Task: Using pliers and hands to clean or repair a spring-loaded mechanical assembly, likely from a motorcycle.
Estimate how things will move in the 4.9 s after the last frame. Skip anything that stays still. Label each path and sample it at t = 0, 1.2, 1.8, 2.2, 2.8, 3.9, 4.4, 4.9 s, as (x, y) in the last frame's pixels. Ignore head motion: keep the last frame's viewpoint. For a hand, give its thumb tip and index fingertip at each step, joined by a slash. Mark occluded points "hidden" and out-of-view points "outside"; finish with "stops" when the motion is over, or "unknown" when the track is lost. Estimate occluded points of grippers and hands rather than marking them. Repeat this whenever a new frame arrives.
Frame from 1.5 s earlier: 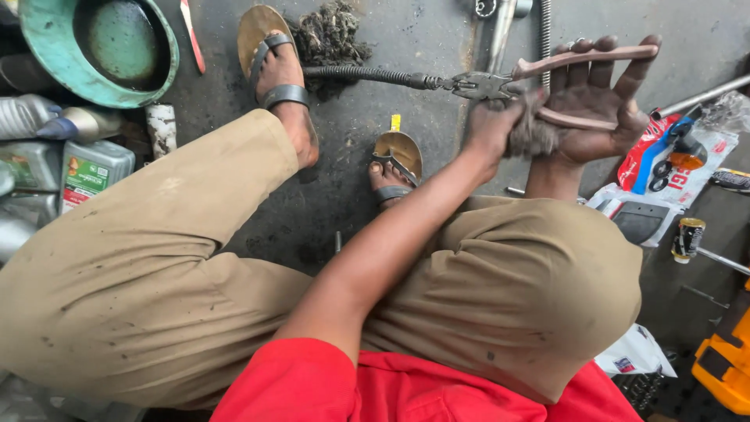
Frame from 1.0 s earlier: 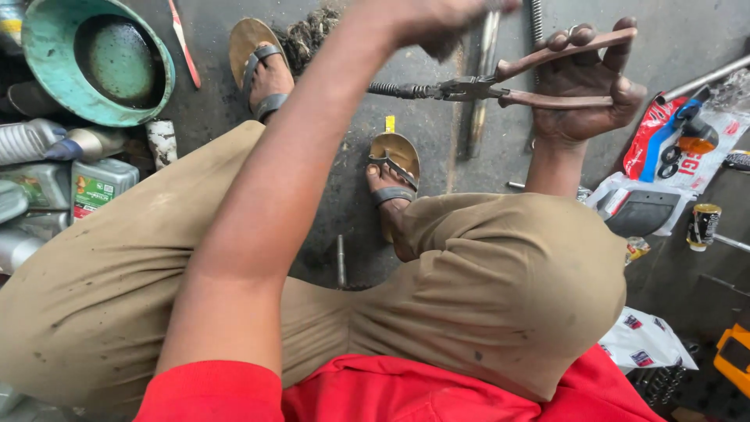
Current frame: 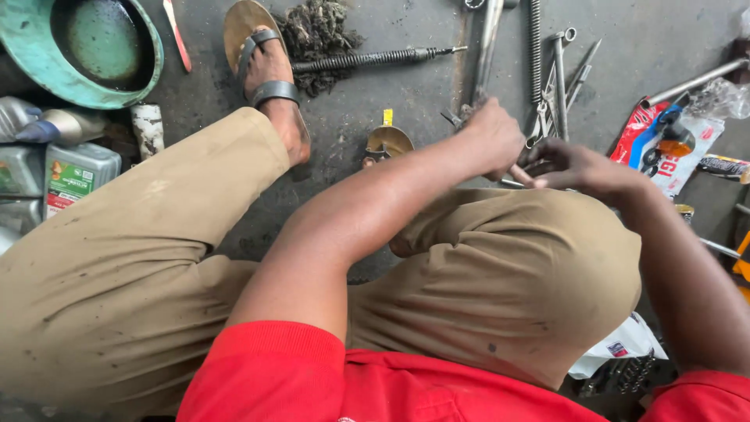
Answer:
pliers with pink handles: (498, 158) (424, 140) (434, 131) stops
damper rod with coil spring: (373, 59) (373, 59) (373, 59) (373, 59) (365, 75) (360, 79) (352, 74) (362, 72)
small greasy wad of rag: hidden (432, 110) (377, 105) (358, 108) hidden hidden hidden hidden
left hand: (494, 167)/(494, 156) (435, 122)/(448, 117) (376, 98)/(375, 88) (362, 108)/(354, 86) (404, 84)/(414, 73) (407, 96)/(415, 88) (404, 99)/(411, 81) (398, 87)/(408, 73)
right hand: (538, 168)/(521, 156) (434, 134)/(434, 124) (461, 104)/(461, 90) (463, 61)/(462, 45) (452, 96)/(456, 92) (444, 110)/(455, 101) (432, 102)/(449, 93) (433, 105)/(438, 79)

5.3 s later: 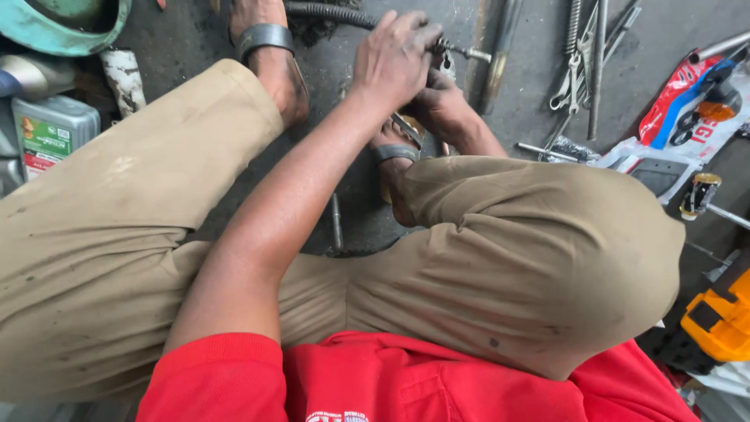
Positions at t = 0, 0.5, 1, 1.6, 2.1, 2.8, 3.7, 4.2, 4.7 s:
pliers with pink handles: (445, 84) (446, 105) (508, 90) (588, 75) (541, 72) (530, 73) (527, 94) (521, 93) (515, 97)
damper rod with coil spring: (377, 25) (369, 31) (369, 21) (365, 35) (361, 41) stops
left hand: (429, 52)/(442, 30) (414, 50)/(428, 34) (416, 42)/(430, 24) (417, 47)/(428, 34) (421, 48)/(426, 46) (424, 55)/(424, 49) (417, 64)/(422, 63) (451, 94)/(446, 63) (518, 60)/(541, 65)
right hand: (410, 90)/(400, 75) (444, 111)/(458, 97) (515, 112)/(495, 99) (596, 107)/(578, 85) (554, 98)/(549, 58) (539, 99)/(548, 72) (514, 114)/(530, 100) (514, 115)/(529, 107) (523, 142)/(532, 102)

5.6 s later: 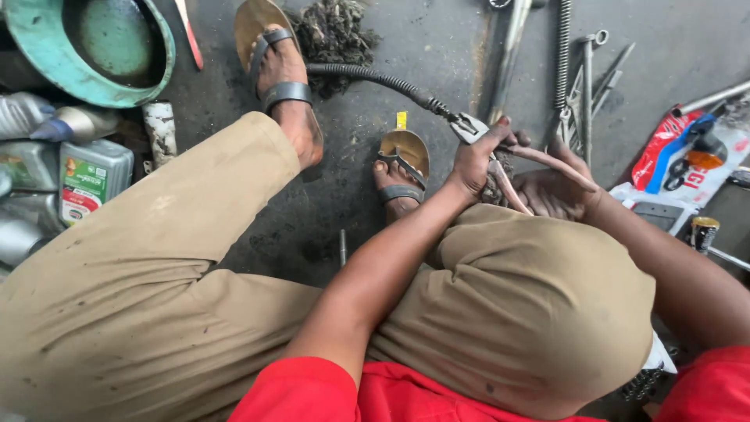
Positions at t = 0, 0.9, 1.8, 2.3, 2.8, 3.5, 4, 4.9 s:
pliers with pink handles: (510, 161) (469, 118) (443, 111) (451, 120) (486, 112) (502, 123) (483, 123) outside
damper rod with coil spring: (381, 79) (385, 45) (385, 45) (385, 45) (385, 45) (385, 45) (379, 39) (357, 72)
small greasy wad of rag: (492, 188) (402, 94) (376, 95) (361, 96) (390, 87) hidden hidden hidden
left hand: (498, 116)/(506, 133) (404, 85)/(403, 71) (430, 79)/(430, 65) (367, 104)/(364, 100) (381, 90)/(387, 82) (457, 73)/(439, 72) (427, 49)/(432, 39) (410, 64)/(404, 40)
right hand: (551, 136)/(503, 144) (468, 152)/(484, 138) (426, 119)/(421, 99) (456, 138)/(466, 128) (474, 150)/(477, 128) (481, 149)/(478, 131) (470, 153)/(464, 146) outside

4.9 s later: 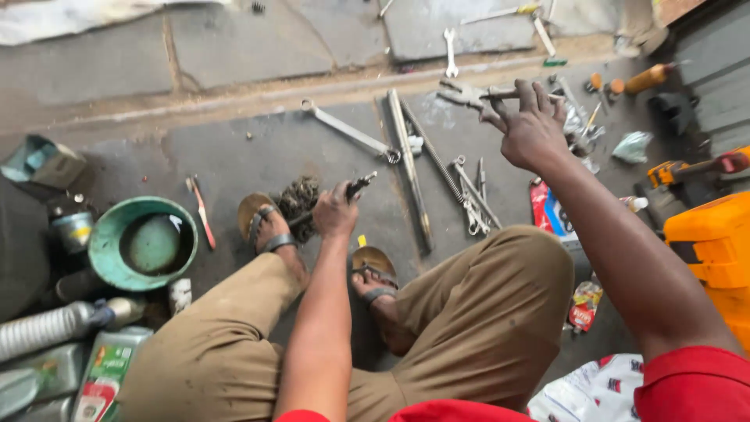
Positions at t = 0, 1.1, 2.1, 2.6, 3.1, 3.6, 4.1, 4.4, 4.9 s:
pliers with pink handles: (489, 102) (426, 130) (457, 138) (431, 138) (439, 161) (428, 158) (423, 150) stops
damper rod with coil spring: (328, 203) (326, 184) (326, 194) (325, 182) (332, 185) (321, 189) stops
left hand: (358, 194)/(350, 182) (354, 182)/(348, 171) (359, 185)/(352, 173) (354, 173)/(344, 161) (362, 175)/(353, 162) (352, 177)/(345, 165) (349, 174)/(342, 162) (348, 172)/(342, 161) (354, 177)/(347, 164)
right hand: (498, 122)/(493, 102) (435, 146)/(431, 135) (467, 156)/(461, 138) (445, 149)/(445, 142) (457, 167)/(447, 158) (443, 163)/(432, 156) (452, 159)/(435, 155) (453, 158)/(436, 154) (456, 161)/(441, 158)

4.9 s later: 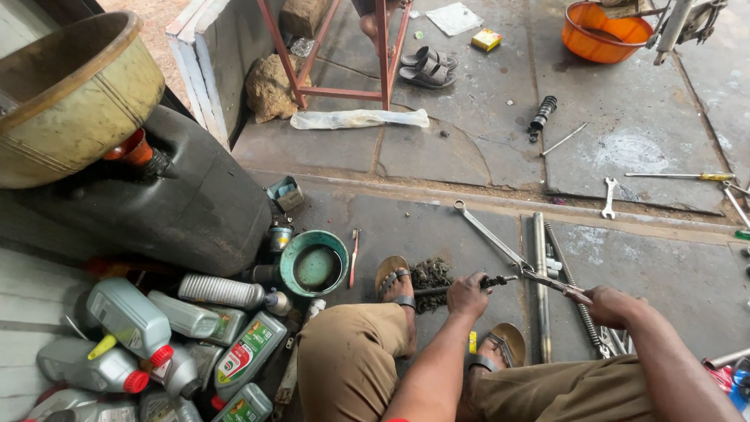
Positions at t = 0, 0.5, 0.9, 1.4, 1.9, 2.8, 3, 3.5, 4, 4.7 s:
pliers with pink handles: (567, 290) (588, 286) (577, 293) (563, 302) (558, 302) (562, 298) (555, 289) (542, 299) (544, 300) (545, 309)
small greasy wad of rag: hidden hidden hidden hidden hidden hidden (541, 341) (568, 334) hidden hidden
left hand: (489, 290)/(486, 277) (495, 291)/(491, 277) (497, 296)/(495, 283) (492, 304)/(496, 292) (491, 305)/(497, 293) (508, 313)/(503, 299) (555, 322)/(545, 318) (538, 270)/(567, 278) (539, 282)/(559, 290) (544, 287)/(558, 299)
right hand: (600, 309)/(583, 302) (606, 302)/(592, 288) (603, 308)/(584, 292) (570, 314)/(570, 305) (559, 310)/(566, 306) (578, 320)/(572, 289) (582, 301)/(571, 277) (565, 293)/(554, 275) (561, 304)/(554, 288) (569, 313)/(555, 279)

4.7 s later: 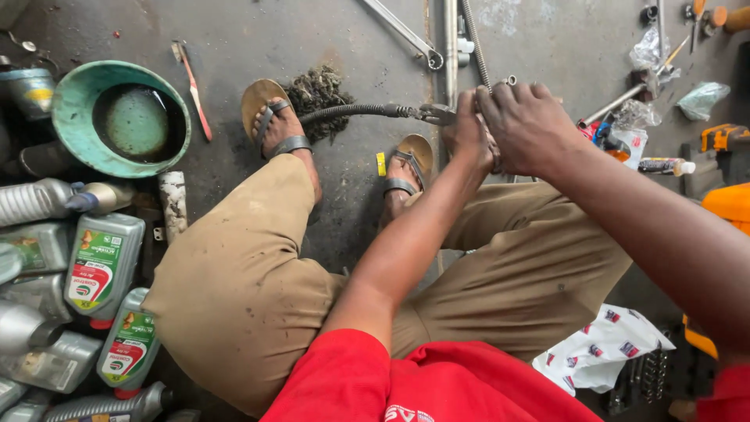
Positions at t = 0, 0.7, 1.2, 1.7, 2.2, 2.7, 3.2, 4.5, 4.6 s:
pliers with pink handles: (469, 117) (468, 104) (487, 126) (481, 102) (485, 121) (485, 138) (475, 139) (476, 127) (477, 123)
damper rod with coil spring: (363, 109) (337, 103) (359, 108) (356, 101) (357, 109) (360, 117) (359, 113) stops
small greasy wad of rag: hidden (487, 138) (496, 161) (491, 160) (442, 192) (443, 152) (438, 153) (446, 179) (452, 183)
left hand: (469, 86)/(481, 99) (448, 76)/(454, 88) (475, 103)/(482, 123) (496, 115)/(498, 127) (449, 156)/(447, 151) (423, 116)/(435, 118) (422, 120)/(429, 122) (443, 139)/(451, 134) (458, 145)/(467, 139)
right hand: (500, 121)/(490, 76) (546, 81)/(503, 112) (512, 150)/(493, 153) (520, 125)/(513, 80) (534, 148)/(523, 145) (525, 163)/(524, 168) (511, 159)/(481, 146) (513, 164)/(499, 153) (516, 162)/(509, 149)

